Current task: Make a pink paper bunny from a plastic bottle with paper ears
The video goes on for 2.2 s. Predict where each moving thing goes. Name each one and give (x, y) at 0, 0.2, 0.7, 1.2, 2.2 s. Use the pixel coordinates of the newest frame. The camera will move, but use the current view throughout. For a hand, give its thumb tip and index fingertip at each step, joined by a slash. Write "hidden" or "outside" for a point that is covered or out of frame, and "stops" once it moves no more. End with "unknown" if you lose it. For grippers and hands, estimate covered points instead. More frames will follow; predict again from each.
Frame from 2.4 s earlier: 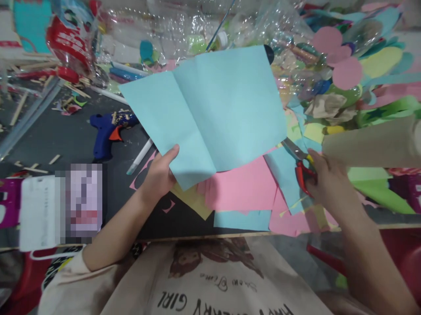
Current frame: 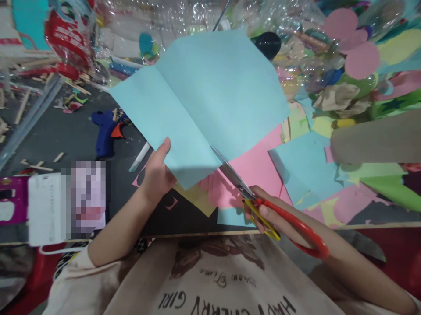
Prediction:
large light blue paper sheet: (205, 102) (207, 100) (206, 102) (206, 100) (216, 110)
left hand: (170, 135)/(180, 132) (172, 135)/(182, 132) (172, 137)/(179, 131) (171, 138)/(177, 131) (181, 145)/(192, 143)

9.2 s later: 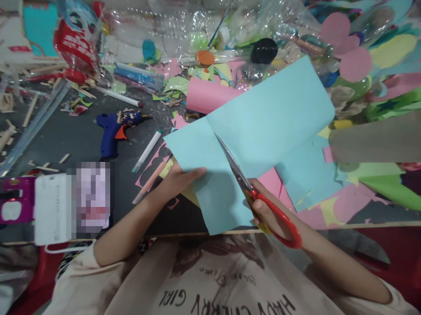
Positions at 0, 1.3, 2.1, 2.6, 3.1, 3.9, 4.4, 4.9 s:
red and yellow handled scissors: (255, 197) (255, 194) (259, 198) (261, 202) (259, 203) (263, 200) (260, 199) (309, 201)
large light blue paper sheet: (251, 136) (253, 140) (256, 133) (252, 128) (245, 124) (260, 147) (258, 145) (275, 166)
left hand: (204, 169)/(199, 166) (202, 160)/(198, 143) (177, 140)/(192, 133) (186, 137)/(198, 160) (204, 164)/(202, 162) (200, 171)/(212, 155) (201, 170)/(211, 153) (220, 199)/(232, 182)
right hand: (249, 200)/(247, 203) (259, 193)/(238, 198) (249, 208)/(247, 204) (250, 210)/(245, 202) (244, 210)/(242, 195) (259, 213)/(250, 206) (248, 209)/(245, 201) (301, 218)/(303, 210)

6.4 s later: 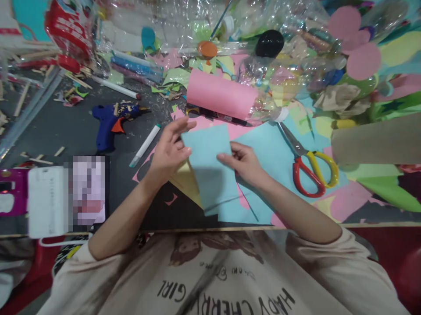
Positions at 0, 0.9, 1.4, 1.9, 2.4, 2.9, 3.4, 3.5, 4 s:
small light blue paper strip: (210, 166) (218, 142) (210, 153) (206, 161) (206, 160) (205, 160) (206, 160) (206, 160) (210, 155)
left hand: (195, 151)/(191, 119) (192, 147)/(190, 146) (199, 152)/(196, 134) (196, 151)/(200, 143) (197, 150)/(201, 143) (197, 150)/(200, 142) (197, 149)/(201, 142) (197, 149)/(200, 142) (192, 145)/(180, 138)
right hand: (213, 154)/(220, 160) (244, 132)/(232, 146) (222, 152)/(228, 151) (223, 148)/(228, 151) (224, 146)/(228, 151) (223, 146)/(228, 150) (225, 146)/(228, 151) (225, 147)/(228, 150) (233, 139)/(237, 147)

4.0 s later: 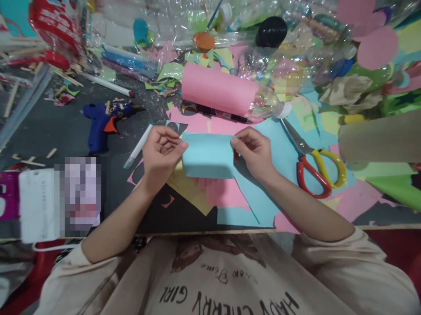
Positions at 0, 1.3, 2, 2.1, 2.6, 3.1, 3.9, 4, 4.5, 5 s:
small light blue paper strip: (208, 156) (216, 148) (217, 143) (217, 143) (217, 149) (222, 149) (205, 142) (207, 147) (217, 155) (219, 161)
left hand: (188, 144)/(176, 138) (198, 156)/(196, 127) (193, 150)/(198, 143) (192, 152)/(198, 140) (194, 162)/(198, 130) (199, 168)/(200, 127) (173, 133)/(170, 125) (179, 137)/(169, 123) (180, 141)/(176, 125) (197, 158)/(207, 151)
right hand: (231, 139)/(236, 146) (238, 132)/(242, 140) (241, 128)/(243, 136) (240, 128)/(244, 136) (239, 132)/(243, 137) (242, 131)/(247, 135) (217, 165)/(222, 163) (219, 160)/(218, 150) (224, 147)/(228, 118) (228, 144)/(228, 134)

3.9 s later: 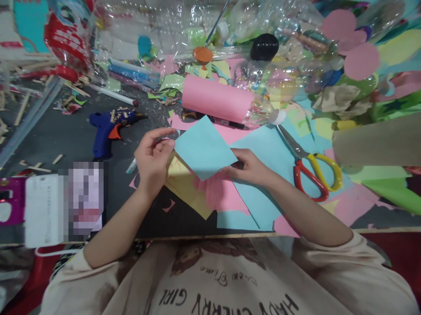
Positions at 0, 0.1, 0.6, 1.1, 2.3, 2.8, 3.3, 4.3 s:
red and yellow handled scissors: (308, 164) (308, 164) (308, 164) (308, 164) (308, 164) (308, 164) (306, 162) (312, 176)
small light blue paper strip: (205, 148) (206, 152) (217, 160) (218, 166) (205, 150) (204, 152) (201, 149) (198, 147)
left hand: (175, 139)/(171, 131) (180, 142)/(171, 129) (181, 146)/(178, 132) (197, 163)/(207, 156) (199, 163)/(202, 145) (192, 163)/(202, 148) (193, 157)/(197, 149) (194, 157)/(197, 144)
right hand: (217, 170)/(221, 168) (218, 165)/(218, 155) (223, 152)/(227, 125) (226, 149)/(227, 140) (221, 161)/(211, 145) (243, 161)/(234, 164) (308, 173)/(303, 151) (298, 185)/(295, 173)

